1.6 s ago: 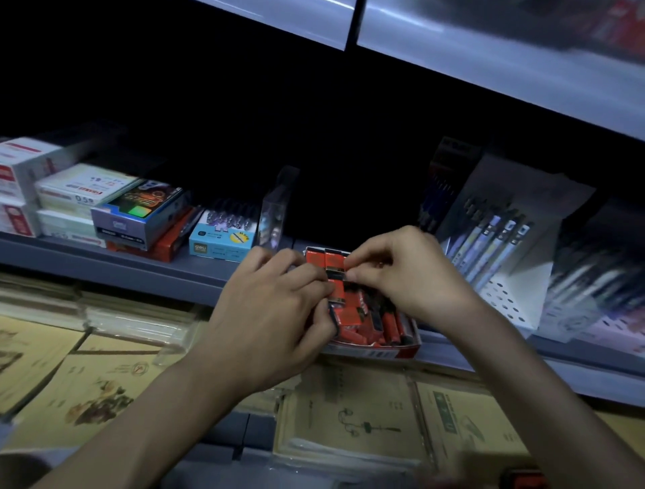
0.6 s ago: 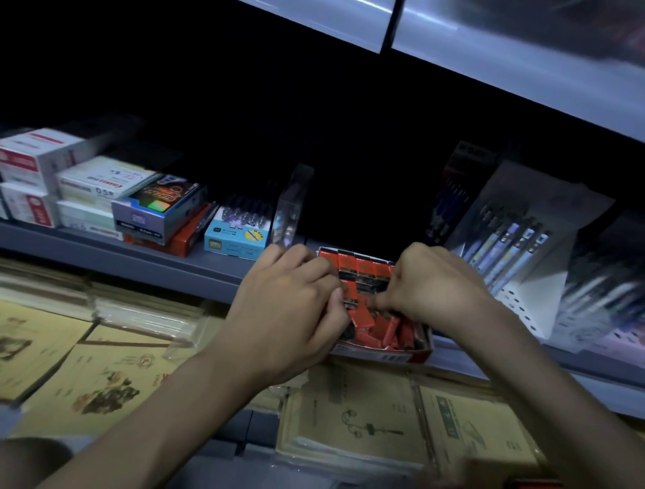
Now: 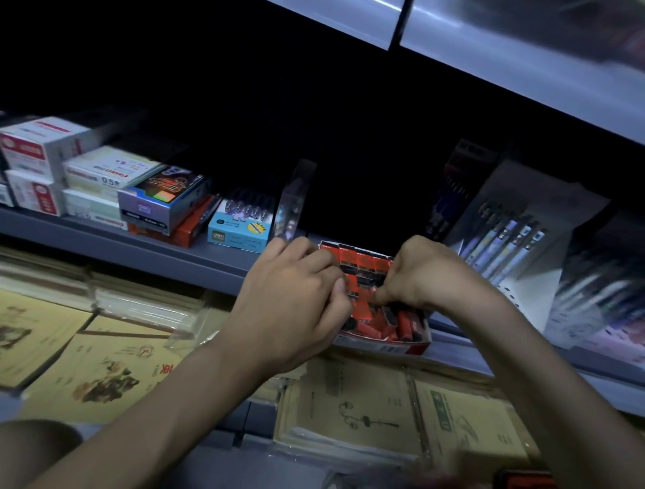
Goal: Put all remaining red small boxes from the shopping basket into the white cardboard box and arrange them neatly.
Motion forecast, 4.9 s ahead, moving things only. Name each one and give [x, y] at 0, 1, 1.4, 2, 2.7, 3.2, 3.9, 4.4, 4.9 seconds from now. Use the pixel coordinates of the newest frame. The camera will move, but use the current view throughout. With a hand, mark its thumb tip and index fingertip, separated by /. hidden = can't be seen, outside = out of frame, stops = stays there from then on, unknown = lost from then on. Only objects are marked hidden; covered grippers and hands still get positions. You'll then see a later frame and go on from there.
small red and black box: [381, 315] [369, 281] [363, 292] [368, 293] hidden hidden hidden hidden hidden
small red and black box: hidden hidden hidden [403, 317] [374, 279] [368, 284] stops
small red and black box: hidden hidden hidden hidden hidden [392, 303] [403, 283] [396, 291] hidden
left hand: [341, 279]/[333, 290] [341, 277]/[332, 289] [342, 275]/[333, 290] [343, 275]/[332, 289] [341, 274]/[331, 287] [341, 276]/[332, 286] [364, 284]/[359, 294] stops
right hand: [363, 299]/[388, 290] [374, 280]/[380, 269] [367, 288]/[369, 287] [400, 291]/[394, 283] [379, 273]/[370, 270] [395, 280]/[380, 275] [408, 279]/[411, 277] [382, 301]/[392, 291] [394, 297]/[381, 298]

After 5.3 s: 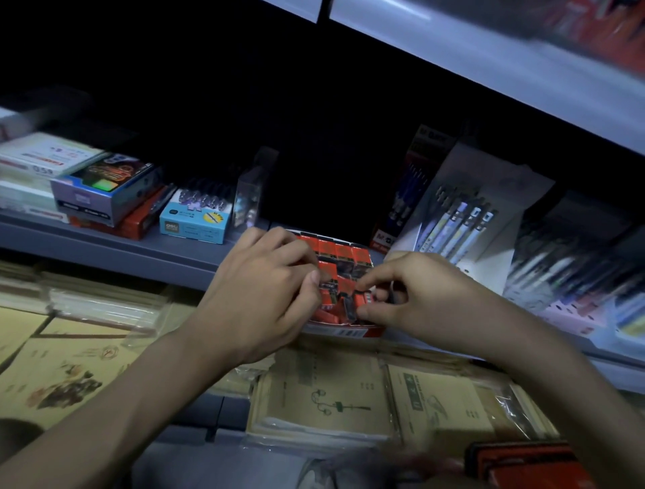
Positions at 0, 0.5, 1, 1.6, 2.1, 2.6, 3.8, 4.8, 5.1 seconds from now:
small red and black box: [362, 302] [361, 297] [350, 270] [354, 270] [350, 270] [349, 278] [345, 277] [328, 270] [328, 270]
left hand: [317, 268]/[316, 280] [317, 269]/[315, 280] [317, 268]/[317, 278] [316, 268]/[316, 279] [318, 269]/[313, 279] [318, 268]/[314, 279] [315, 268]/[311, 282] [292, 239]/[299, 257] [288, 244]/[302, 237]
right hand: [354, 306]/[356, 294] [365, 319]/[357, 283] [354, 265]/[348, 250] [367, 264]/[359, 256] [358, 274]/[361, 268] [346, 298]/[374, 297] [361, 282]/[346, 270] [362, 262]/[368, 255] [361, 257]/[355, 239]

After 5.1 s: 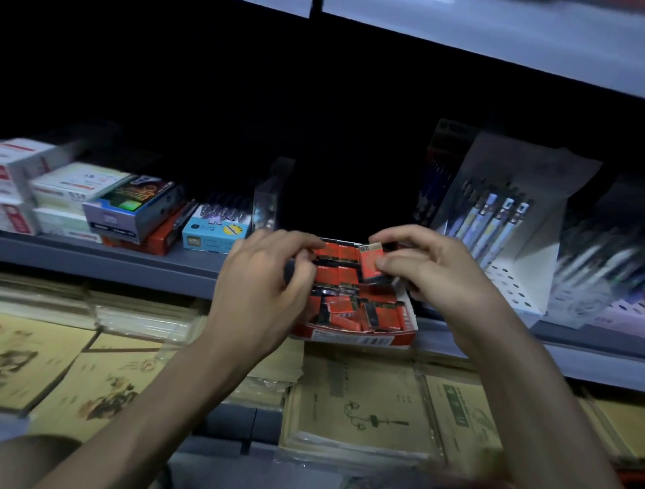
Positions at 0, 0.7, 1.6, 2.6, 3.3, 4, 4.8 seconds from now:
small red and black box: [372, 262] [383, 278] [377, 271] [371, 285] [371, 285] [371, 285] hidden
small red and black box: hidden hidden [370, 315] [372, 315] [373, 305] [392, 271] [374, 277]
left hand: [303, 250]/[318, 243] [308, 254]/[325, 250] [317, 257]/[331, 257] [332, 273]/[343, 281] [325, 266]/[340, 277] [327, 268]/[339, 278] [313, 262]/[325, 273]
right hand: [382, 260]/[374, 242] [389, 272]/[391, 258] [381, 267]/[394, 274] [375, 303]/[375, 304] [375, 312]/[370, 298] [409, 284]/[412, 271] [378, 282]/[387, 275]

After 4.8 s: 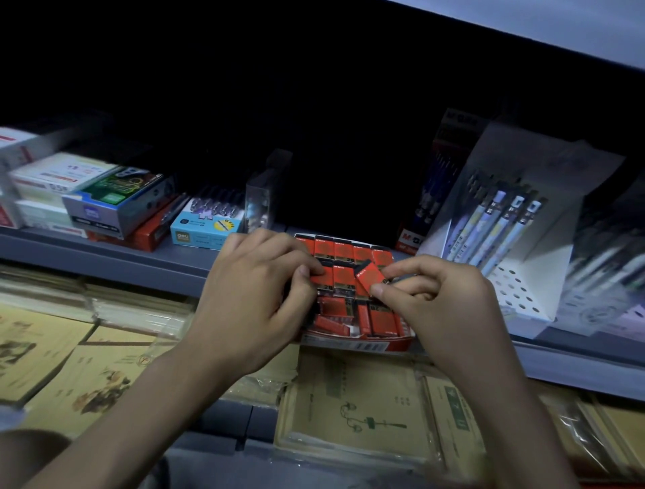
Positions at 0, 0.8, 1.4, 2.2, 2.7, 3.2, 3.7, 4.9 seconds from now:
small red and black box: [364, 320] [364, 314] [404, 280] [389, 278] [386, 288] [385, 289] stops
small red and black box: hidden hidden hidden [400, 322] [400, 322] [400, 322] [399, 315] [414, 283]
left hand: [303, 262]/[318, 273] [311, 260]/[327, 269] [331, 270]/[353, 272] [344, 289]/[366, 286] [343, 289]/[365, 287] [344, 290]/[366, 286] [338, 284]/[359, 284] [373, 308]/[376, 318]
right hand: [374, 284]/[384, 277] [342, 316]/[381, 316] [407, 277]/[407, 269] [397, 276]/[395, 262] [395, 273]/[386, 265] [404, 278]/[387, 275] [383, 307]/[402, 294] [428, 275]/[432, 262]

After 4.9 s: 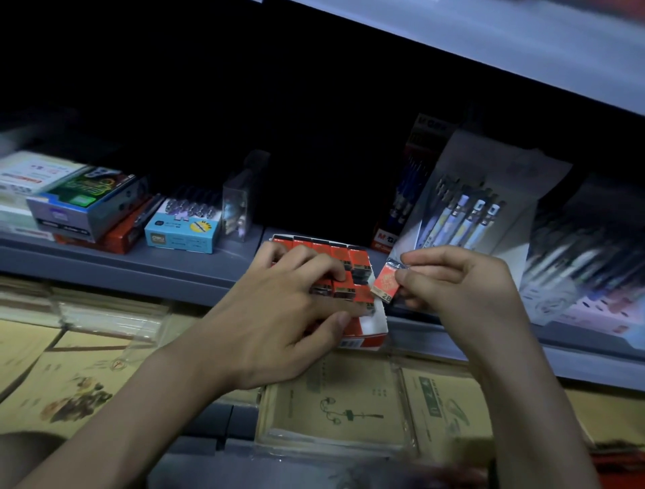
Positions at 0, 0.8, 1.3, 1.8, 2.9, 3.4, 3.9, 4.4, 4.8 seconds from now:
small red and black box: [387, 281] [382, 275] [369, 282] [368, 280] [365, 276] [364, 286] [340, 281] hidden hidden
left hand: [348, 306]/[352, 315] [348, 306]/[355, 303] [333, 312]/[336, 299] [336, 312]/[338, 294] [332, 303]/[335, 292] [326, 300]/[332, 290] [245, 253]/[268, 260] [246, 318]/[267, 296] [239, 318]/[261, 298]
right hand: [400, 273]/[403, 261] [399, 271]/[399, 262] [385, 267]/[381, 261] [376, 270]/[375, 256] [362, 271]/[364, 254] [361, 293]/[360, 285] [336, 303]/[354, 304] [303, 292]/[288, 294] [313, 310]/[310, 297]

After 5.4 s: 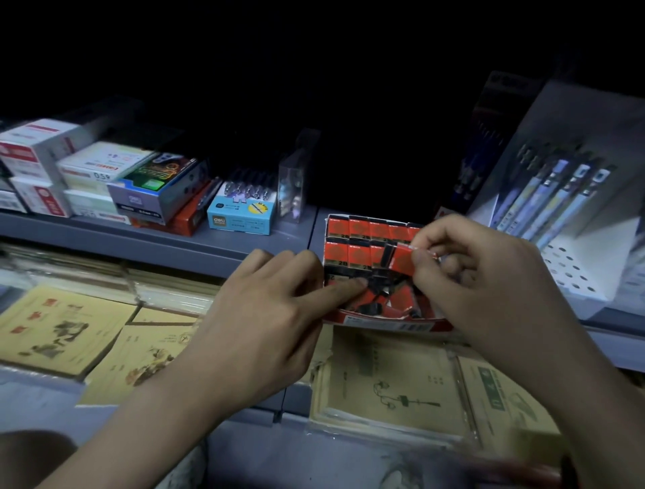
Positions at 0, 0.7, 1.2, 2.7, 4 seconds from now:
small red and black box: [401, 260] [392, 284] [399, 290] hidden hidden
small red and black box: [355, 295] [354, 299] [341, 298] [346, 285] [337, 294]
left hand: [319, 306]/[354, 276] [318, 310]/[334, 293] [313, 302]/[327, 273] [321, 289]/[326, 305] [317, 293]/[321, 312]
right hand: [416, 260]/[417, 272] [379, 292]/[362, 296] [363, 284]/[325, 281] [327, 282]/[360, 292] [335, 280]/[349, 294]

